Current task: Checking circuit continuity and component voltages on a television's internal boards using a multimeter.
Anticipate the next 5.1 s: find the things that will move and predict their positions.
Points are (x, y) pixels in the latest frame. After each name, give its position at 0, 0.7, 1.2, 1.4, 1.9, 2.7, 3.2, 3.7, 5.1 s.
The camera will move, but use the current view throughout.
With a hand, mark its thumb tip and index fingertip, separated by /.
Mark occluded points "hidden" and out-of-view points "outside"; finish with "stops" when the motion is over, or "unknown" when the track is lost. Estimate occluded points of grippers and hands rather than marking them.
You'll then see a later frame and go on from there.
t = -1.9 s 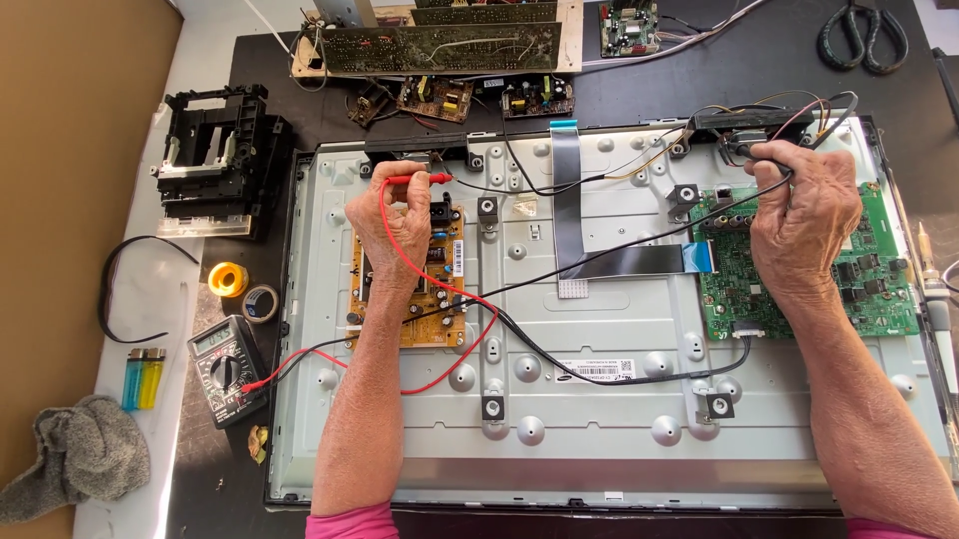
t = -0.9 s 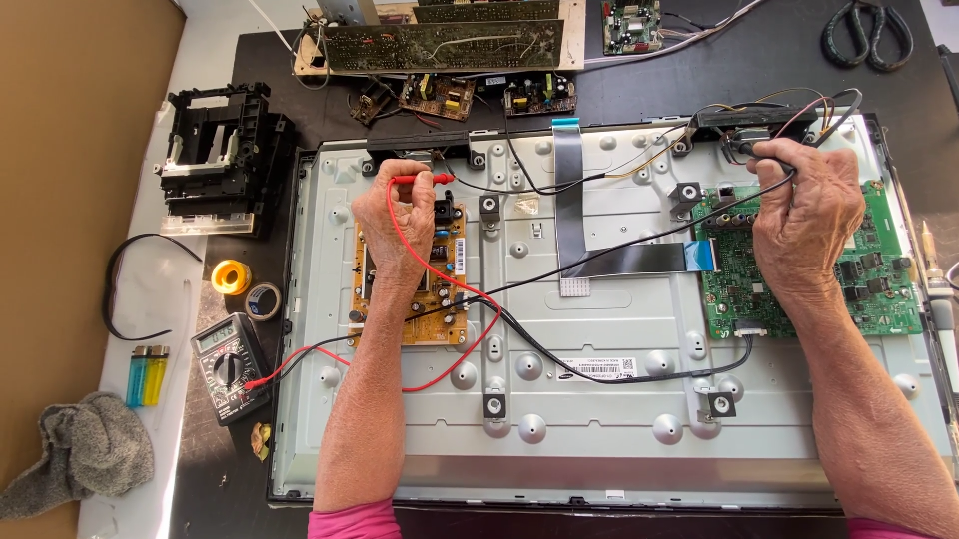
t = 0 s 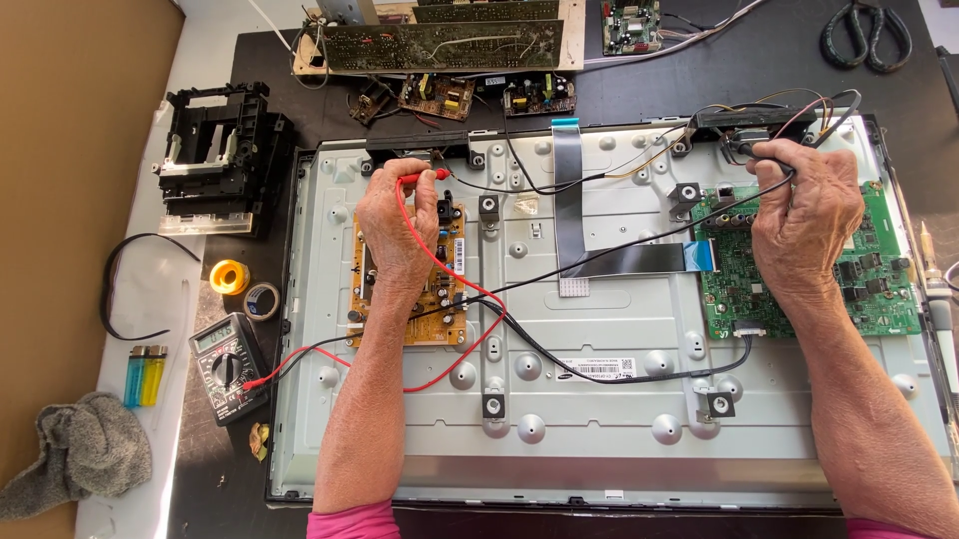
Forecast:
black multimeter probe: (775, 162) (733, 165) (775, 160) (771, 164) (787, 175) (769, 179) (777, 179) (773, 199) (785, 169)
right hand: (764, 156)/(758, 146) (729, 161)/(721, 146) (761, 152)/(763, 148) (757, 155)/(753, 152) (774, 202)/(776, 171) (755, 173)/(752, 162) (768, 173)/(756, 169) (788, 185)/(759, 194) (776, 160)/(762, 152)

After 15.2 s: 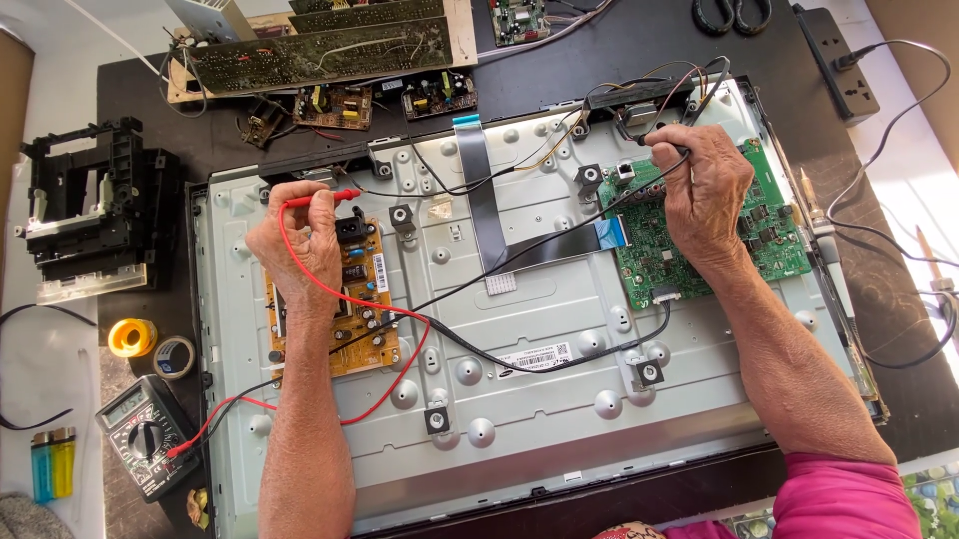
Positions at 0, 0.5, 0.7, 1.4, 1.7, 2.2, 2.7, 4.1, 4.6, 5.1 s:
right hand: (660, 139)/(649, 137) (654, 139)/(645, 138) (650, 139)/(642, 138) (657, 138)/(648, 129) (648, 139)/(642, 130) stops

